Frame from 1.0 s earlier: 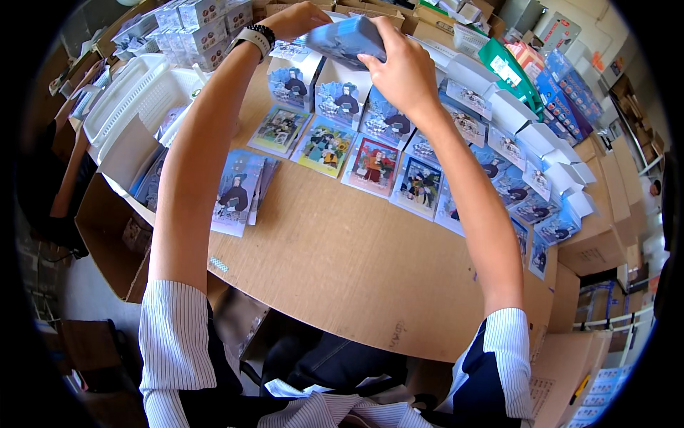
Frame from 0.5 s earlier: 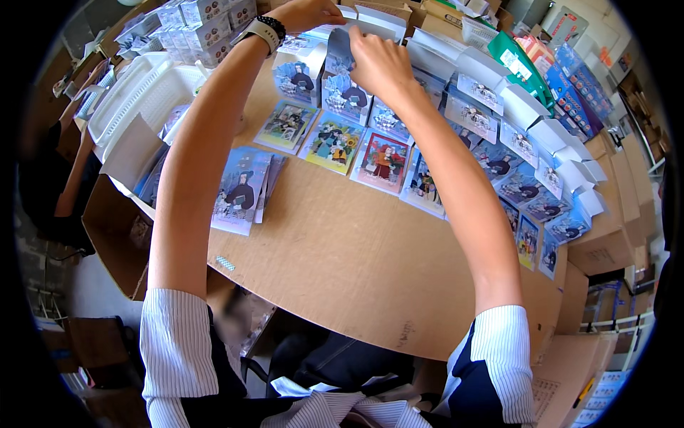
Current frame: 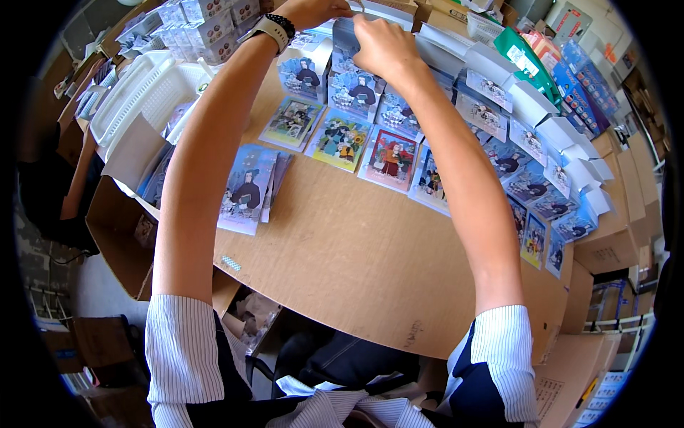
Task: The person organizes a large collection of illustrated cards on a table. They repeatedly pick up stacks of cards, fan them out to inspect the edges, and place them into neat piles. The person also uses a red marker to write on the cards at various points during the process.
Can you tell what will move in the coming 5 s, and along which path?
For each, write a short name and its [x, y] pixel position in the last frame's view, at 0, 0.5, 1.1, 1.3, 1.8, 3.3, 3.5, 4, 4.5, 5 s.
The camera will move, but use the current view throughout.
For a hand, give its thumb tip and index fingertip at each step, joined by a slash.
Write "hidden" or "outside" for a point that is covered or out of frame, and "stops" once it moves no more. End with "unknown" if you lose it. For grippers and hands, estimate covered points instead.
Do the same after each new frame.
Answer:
stack of blue illustrated card packets: [345, 45] [345, 67] [356, 69] stops
stack of blue illustrated card packets: [250, 188] [250, 188] [250, 188] [250, 188] [249, 194] [467, 365] [472, 372] [477, 379] stops
left hand: [341, 14]/[337, 12] [341, 14]/[339, 14] [268, 104]/[267, 83] [234, 176]/[220, 164] [239, 183]/[239, 188] [445, 355]/[461, 322] [447, 359]/[466, 326] [438, 358]/[468, 349] [433, 363]/[465, 363] [433, 368]/[458, 368]
right hand: [366, 52]/[362, 29] [367, 75]/[364, 58] [339, 136]/[335, 122] [289, 195]/[299, 177] [261, 174]/[258, 176] [467, 336]/[456, 301] [471, 343]/[456, 312] [475, 349]/[462, 330] [473, 354]/[462, 328] [469, 352]/[456, 324]

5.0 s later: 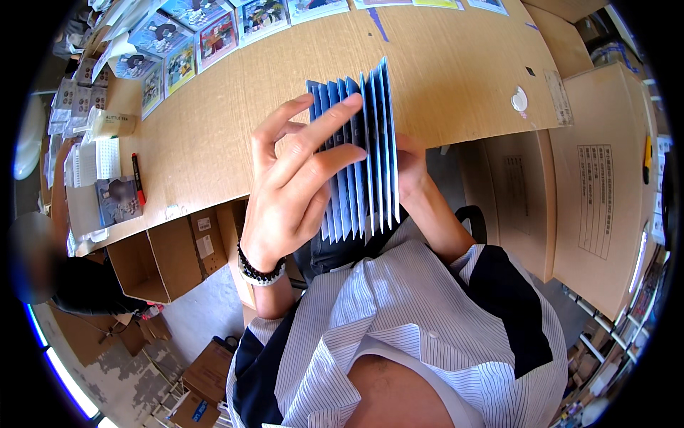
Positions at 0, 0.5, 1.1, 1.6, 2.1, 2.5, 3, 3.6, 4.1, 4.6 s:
stack of blue illustrated card packets: [355, 153] [345, 145] [328, 103] [314, 120] [126, 78] [95, 66] [102, 58] [115, 55] stops
left hand: [318, 172]/[354, 153] [338, 165]/[348, 135] [337, 133]/[307, 99] [336, 143]/[313, 116] [109, 72]/[99, 58] [105, 46]/[106, 41] [105, 40]/[107, 39] [105, 39]/[106, 38] [106, 48]/[107, 36] [142, 107]/[138, 88]
right hand: [398, 132]/[348, 108] [381, 130]/[347, 101] [355, 128]/[360, 58] [342, 130]/[322, 99] [156, 56]/[130, 53] [112, 50]/[97, 40] [120, 42]/[102, 43] [125, 44]/[117, 38] [127, 90]/[124, 91] [281, 90]/[270, 84]

